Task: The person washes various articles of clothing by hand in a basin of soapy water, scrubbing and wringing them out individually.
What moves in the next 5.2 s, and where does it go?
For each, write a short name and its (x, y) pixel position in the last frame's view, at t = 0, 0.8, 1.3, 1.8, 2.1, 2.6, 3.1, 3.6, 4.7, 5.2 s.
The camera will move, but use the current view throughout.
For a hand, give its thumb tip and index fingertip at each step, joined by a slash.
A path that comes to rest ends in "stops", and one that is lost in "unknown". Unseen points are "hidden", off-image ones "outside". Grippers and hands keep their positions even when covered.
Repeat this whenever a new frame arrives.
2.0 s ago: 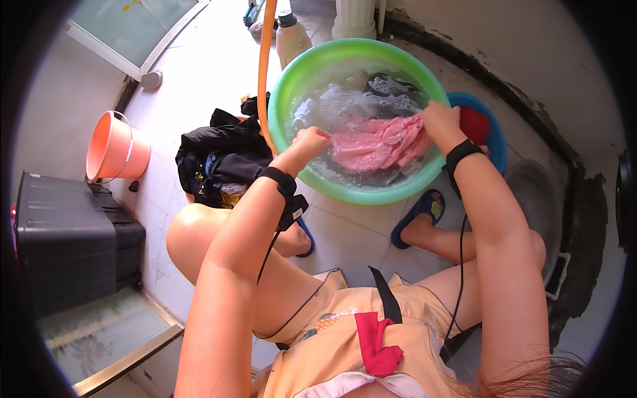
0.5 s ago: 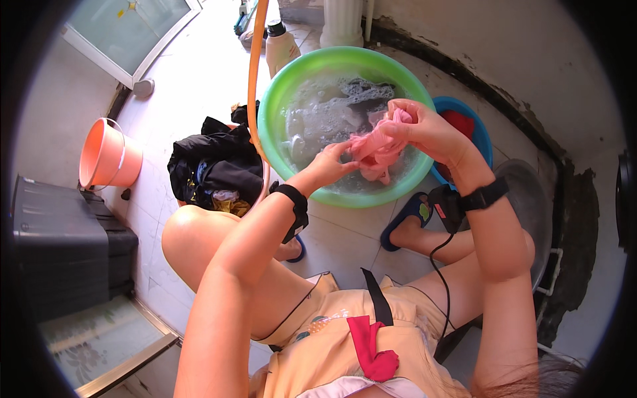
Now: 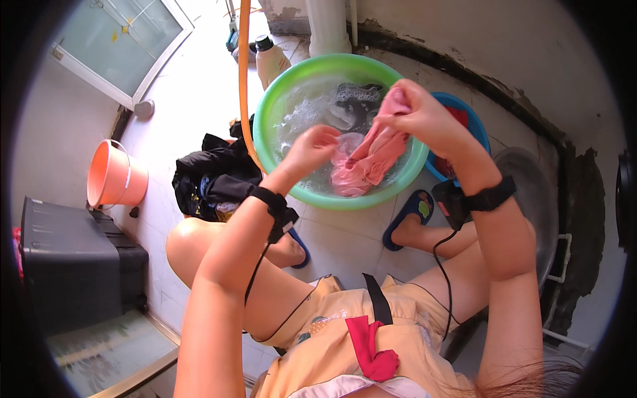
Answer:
pink patterned underwear: (376, 151) (350, 117) (341, 121) (337, 147) (331, 160) (334, 112) (339, 108) (342, 135) (345, 107) (334, 141)
left hand: (334, 147)/(336, 137) (207, 80)/(221, 70) (288, 98)/(299, 86) (322, 175)/(321, 155) (322, 176)/(319, 164) (241, 94)/(243, 88) (275, 80)/(279, 91) (325, 162)/(329, 158) (306, 95)/(317, 88) (324, 182)/(324, 182)
right hand: (382, 116)/(390, 105) (464, 75)/(465, 69) (398, 84)/(393, 74) (361, 162)/(349, 150) (366, 175)/(364, 172) (417, 57)/(409, 52) (410, 95)/(394, 80) (348, 150)/(346, 147) (383, 89)/(382, 84) (358, 175)/(354, 172)

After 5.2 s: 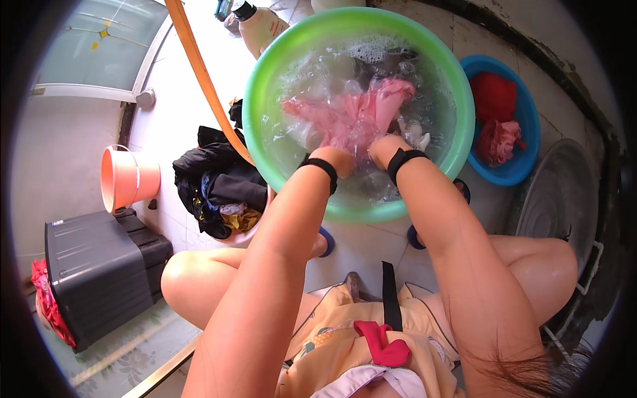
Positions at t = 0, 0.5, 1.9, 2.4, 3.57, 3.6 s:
pink patterned underwear: (353, 115) (328, 81) (359, 133) (326, 178) (353, 156) (355, 155)
left hand: (342, 168)/(343, 166) (233, 44)/(238, 33) (348, 100)/(357, 72) (344, 106)/(321, 81) (348, 160)/(344, 94) (352, 160)/(346, 97)
right hand: (383, 158)/(379, 152) outside (360, 96)/(367, 82) (400, 134)/(400, 66) (336, 188)/(362, 117) (332, 183)/(365, 114)

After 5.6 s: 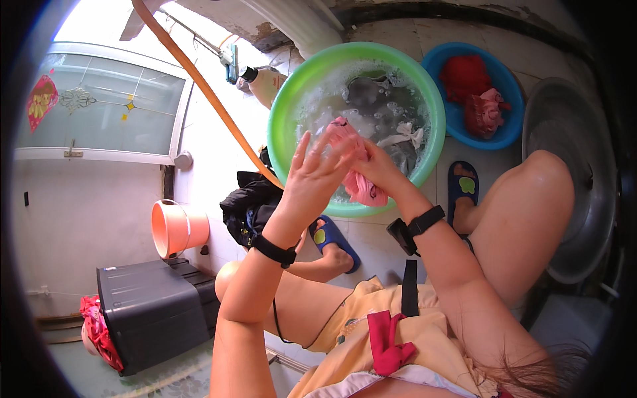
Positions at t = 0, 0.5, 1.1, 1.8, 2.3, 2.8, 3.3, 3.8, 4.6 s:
pink patterned underwear: (356, 167) (343, 186) (342, 182) (339, 172) (341, 164) (352, 163) (350, 177) (401, 111) (451, 99)
white garment: (323, 107) (323, 107) (323, 107) (323, 107) (323, 107) (323, 107) (323, 107) (323, 107) (304, 157)
left hand: (338, 169)/(347, 149) (319, 167)/(322, 160) (348, 198)/(347, 194) (351, 186)/(345, 181) (352, 177)/(349, 171) (367, 175)/(351, 167) (365, 188)/(353, 179) (335, 167)/(317, 144) (292, 159)/(285, 141)
right hand: (345, 162)/(343, 140) (330, 202)/(323, 166) (342, 176)/(340, 167) (340, 171)/(345, 152) (341, 166)/(353, 134) (363, 143)/(361, 150) (358, 158)/(358, 163) (400, 130)/(406, 116) (328, 169)/(317, 159)

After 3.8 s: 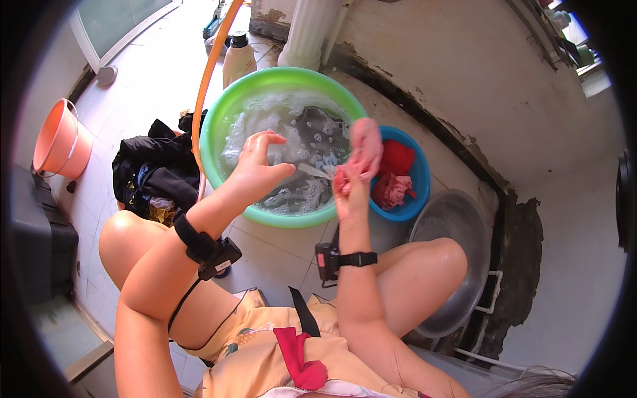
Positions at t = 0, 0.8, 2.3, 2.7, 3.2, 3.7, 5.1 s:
pink patterned underwear: (360, 157) (398, 167) stops
white garment: (264, 124) (276, 144) (295, 163) (316, 120) (337, 117) (336, 129) (304, 172)
left hand: (292, 169)/(282, 140) (251, 138)/(254, 118) (259, 164)/(257, 151) (284, 182)/(268, 154) (290, 185)/(283, 166) (258, 124)/(262, 124) (284, 161)/(288, 138)
right hand: (341, 170)/(349, 163) (246, 168)/(240, 153) (331, 167)/(332, 155) (373, 50)/(372, 40) outside (468, 37)/(468, 28) (316, 150)/(316, 147)

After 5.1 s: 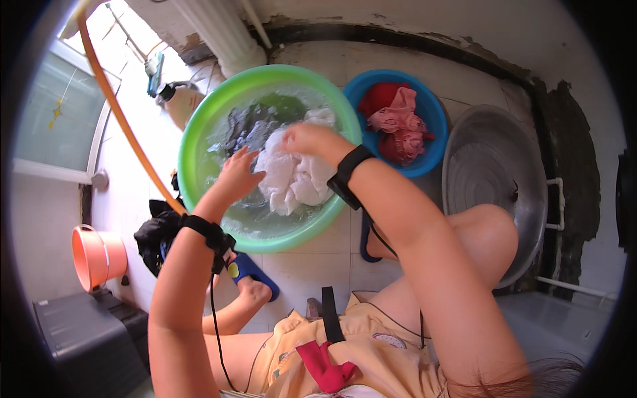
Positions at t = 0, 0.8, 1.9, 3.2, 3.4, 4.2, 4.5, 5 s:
pink patterned underwear: (396, 112) (397, 137) (345, 146) stops
white garment: (296, 171) (282, 157) (193, 190) (187, 177) stops
grey-green garment with bow: (251, 134) (251, 134) (251, 134) (290, 166) (285, 181) (277, 176) (297, 160) (249, 159)
left hand: (262, 180)/(255, 154) (275, 208)/(272, 192) (193, 170)/(190, 159) (247, 214)/(245, 217) stops
right hand: (291, 147)/(292, 142) (381, 161)/(376, 146) (302, 171)/(286, 147) (282, 220)/(294, 209) (290, 195)/(297, 184) (276, 143)/(262, 125) (313, 212)/(310, 196) (229, 108)/(240, 108)

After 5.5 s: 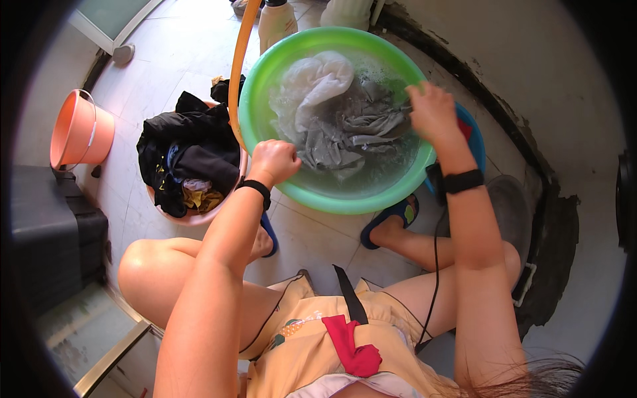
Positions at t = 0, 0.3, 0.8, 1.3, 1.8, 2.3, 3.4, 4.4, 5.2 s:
grey-green garment with bow: (358, 127) (353, 127) (369, 136) (417, 102) (343, 140) (346, 143) (362, 139) (367, 113) (375, 130)
left hand: (292, 157)/(288, 160) (295, 157)/(291, 160) (295, 158)/(290, 160) (294, 157)/(292, 158) (294, 158)/(290, 160) (294, 158)/(289, 160) (310, 157)/(301, 121) (383, 98)/(381, 71) (335, 153)/(315, 114)
right hand: (418, 109)/(415, 93) (365, 141)/(361, 128) (408, 113)/(419, 100) (481, 22)/(492, 9) (362, 140)/(353, 128) (384, 117)/(370, 91) (418, 109)/(415, 91) (413, 96)/(366, 90) (434, 91)/(427, 88)

